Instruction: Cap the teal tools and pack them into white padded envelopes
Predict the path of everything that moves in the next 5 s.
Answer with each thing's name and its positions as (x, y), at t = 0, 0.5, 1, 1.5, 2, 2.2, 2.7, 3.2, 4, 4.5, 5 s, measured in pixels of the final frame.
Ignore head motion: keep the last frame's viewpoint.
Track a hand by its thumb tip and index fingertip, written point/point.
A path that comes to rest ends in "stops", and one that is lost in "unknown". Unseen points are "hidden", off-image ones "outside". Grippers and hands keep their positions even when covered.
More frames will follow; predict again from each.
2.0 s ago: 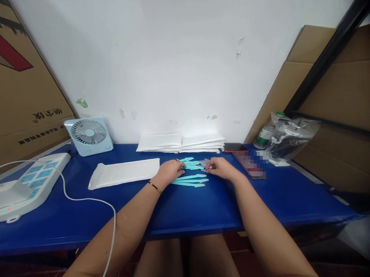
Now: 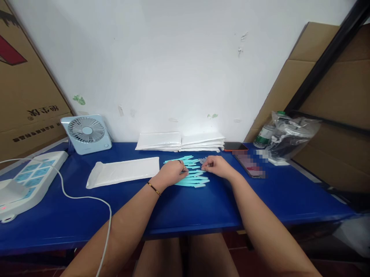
left hand: (187, 173)/(187, 173) (185, 169)/(185, 169) (186, 172)/(187, 169) (184, 170)/(184, 166) (187, 173)/(187, 168) (190, 176)/(187, 171) (194, 178)/(193, 170) (194, 178)/(194, 169) (189, 172)/(193, 170) (179, 165)/(187, 162) (184, 169)/(189, 169)
right hand: (203, 168)/(203, 168) (207, 165)/(206, 167) (202, 169)/(201, 169) (217, 167)/(215, 165) (212, 165)/(211, 165) (209, 167)/(207, 166) (203, 167)/(201, 166) (202, 166)/(199, 166) (211, 166)/(209, 165) (211, 169)/(209, 168) (209, 170)/(206, 168)

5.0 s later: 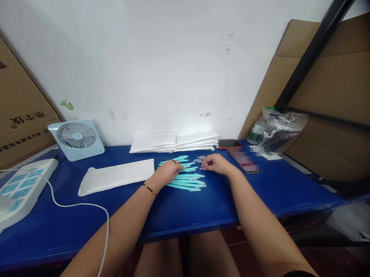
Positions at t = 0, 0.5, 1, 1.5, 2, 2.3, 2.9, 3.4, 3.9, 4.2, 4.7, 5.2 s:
left hand: (179, 170)/(184, 170) (178, 169)/(186, 169) (180, 170)/(185, 167) (187, 172)/(187, 165) (190, 176)/(189, 170) (186, 171)/(185, 163) (191, 178)/(189, 165) (191, 178)/(189, 163) (188, 173)/(187, 162) (191, 176)/(191, 164) (181, 163)/(177, 159) (176, 162)/(179, 163)
right hand: (204, 169)/(202, 167) (200, 168)/(197, 167) (206, 160)/(204, 159) (203, 162)/(202, 162) (197, 167)/(195, 166) (199, 161)/(196, 159) (197, 163)/(196, 162) (197, 161)/(194, 161) (201, 160)/(199, 160) (197, 161)/(194, 162) (206, 158)/(205, 157) (202, 159)/(200, 158)

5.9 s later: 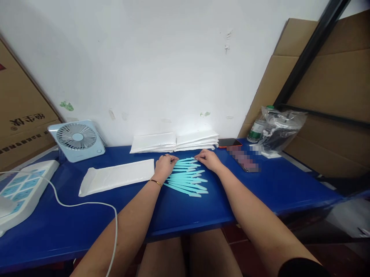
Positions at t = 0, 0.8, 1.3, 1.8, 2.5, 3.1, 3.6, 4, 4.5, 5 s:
white padded envelope: (117, 176) (117, 176) (117, 176) (117, 176) (117, 176) (115, 177) (162, 149) (174, 179) (173, 172) (170, 178)
bunch of teal tools: (186, 177) (189, 187) (196, 215) (203, 225) (194, 186) (191, 172) (211, 160) (221, 156) (208, 162) hidden
left hand: (176, 160)/(178, 160) (184, 197)/(186, 174) (189, 203)/(188, 194) (205, 187)/(201, 191) (186, 183)/(184, 179) (167, 175)/(166, 160) (151, 165)/(153, 157) (151, 185)/(159, 181) (183, 178)/(183, 154) (190, 182)/(188, 166)
right hand: (197, 158)/(194, 158) (193, 196)/(187, 170) (199, 203)/(194, 195) (175, 176)/(181, 180) (194, 179)/(192, 175) (195, 171)/(196, 170) (207, 160)/(209, 163) (218, 157)/(220, 159) (213, 161)/(213, 160) (195, 166)/(189, 160)

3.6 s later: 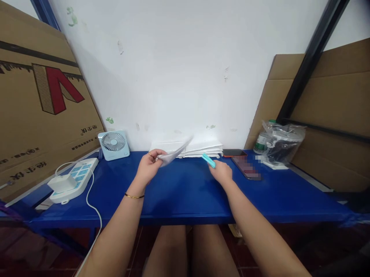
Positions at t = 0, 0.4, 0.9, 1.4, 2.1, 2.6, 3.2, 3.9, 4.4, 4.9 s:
white padded envelope: (173, 152) (182, 179) (181, 173) (178, 177) (186, 175) (187, 174) (191, 156) (190, 183) (189, 177) (206, 138)
bunch of teal tools: (210, 161) (219, 160) (210, 167) hidden hidden hidden hidden hidden hidden hidden
left hand: (164, 162)/(166, 156) (164, 179)/(169, 177) (189, 177)/(190, 158) (195, 181)/(194, 168) (203, 167)/(198, 154) (196, 174)/(200, 166) (191, 142)/(190, 140) (187, 205)/(187, 199) (190, 188)/(191, 190) (169, 155)/(169, 155)
right hand: (209, 164)/(212, 168) (220, 162)/(223, 165) (216, 166)/(217, 166) (199, 169)/(195, 163) (181, 150)/(181, 155) (201, 167)/(197, 163) (201, 138)/(201, 138) (203, 200)/(201, 198) (199, 193)/(196, 190) (221, 134)/(221, 136)

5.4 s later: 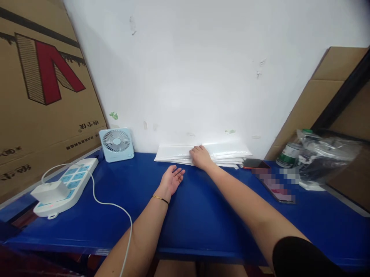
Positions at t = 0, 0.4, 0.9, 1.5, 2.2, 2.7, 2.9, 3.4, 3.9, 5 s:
white padded envelope: (176, 153) (179, 171) (194, 171) (185, 156) (158, 184) stops
bunch of teal tools: hidden hidden (216, 187) (211, 176) (209, 182) (221, 187) (214, 190) stops
slim teal tool: hidden hidden hidden hidden hidden hidden (222, 170) (208, 170) (211, 175) hidden
left hand: (177, 166)/(177, 167) (173, 161)/(173, 160) (187, 159)/(176, 148) (175, 144)/(171, 139) (186, 197)/(184, 168) (222, 203)/(215, 179) (216, 182)/(211, 169) (197, 168)/(194, 171) (203, 174)/(201, 174) (204, 172)/(203, 174)
right hand: (194, 159)/(191, 154) (204, 177)/(198, 172) (213, 203)/(207, 171) (211, 182)/(208, 175) (217, 175)/(212, 168) (239, 183)/(238, 183) (236, 176)/(235, 176) (220, 172)/(218, 173) (221, 178)/(221, 177) (220, 174)/(221, 174)

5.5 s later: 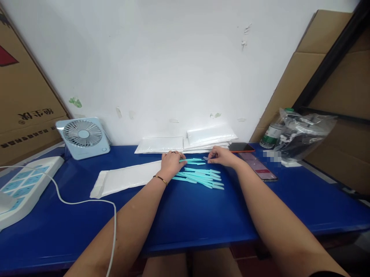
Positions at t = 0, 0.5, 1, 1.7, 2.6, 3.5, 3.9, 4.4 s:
left hand: (186, 160)/(184, 160) (190, 165)/(188, 168) (189, 159)/(188, 161) (188, 157)/(186, 158) (186, 157)/(184, 158) (183, 155)/(181, 157) (190, 163)/(188, 163) (186, 162)/(185, 160)
right hand: (209, 161)/(210, 160) (211, 168)/(211, 168) (205, 160)/(205, 160) (205, 154)/(205, 153) (204, 156)/(204, 156) (209, 157)/(209, 158) (217, 179)/(216, 175) (210, 163)/(212, 160)

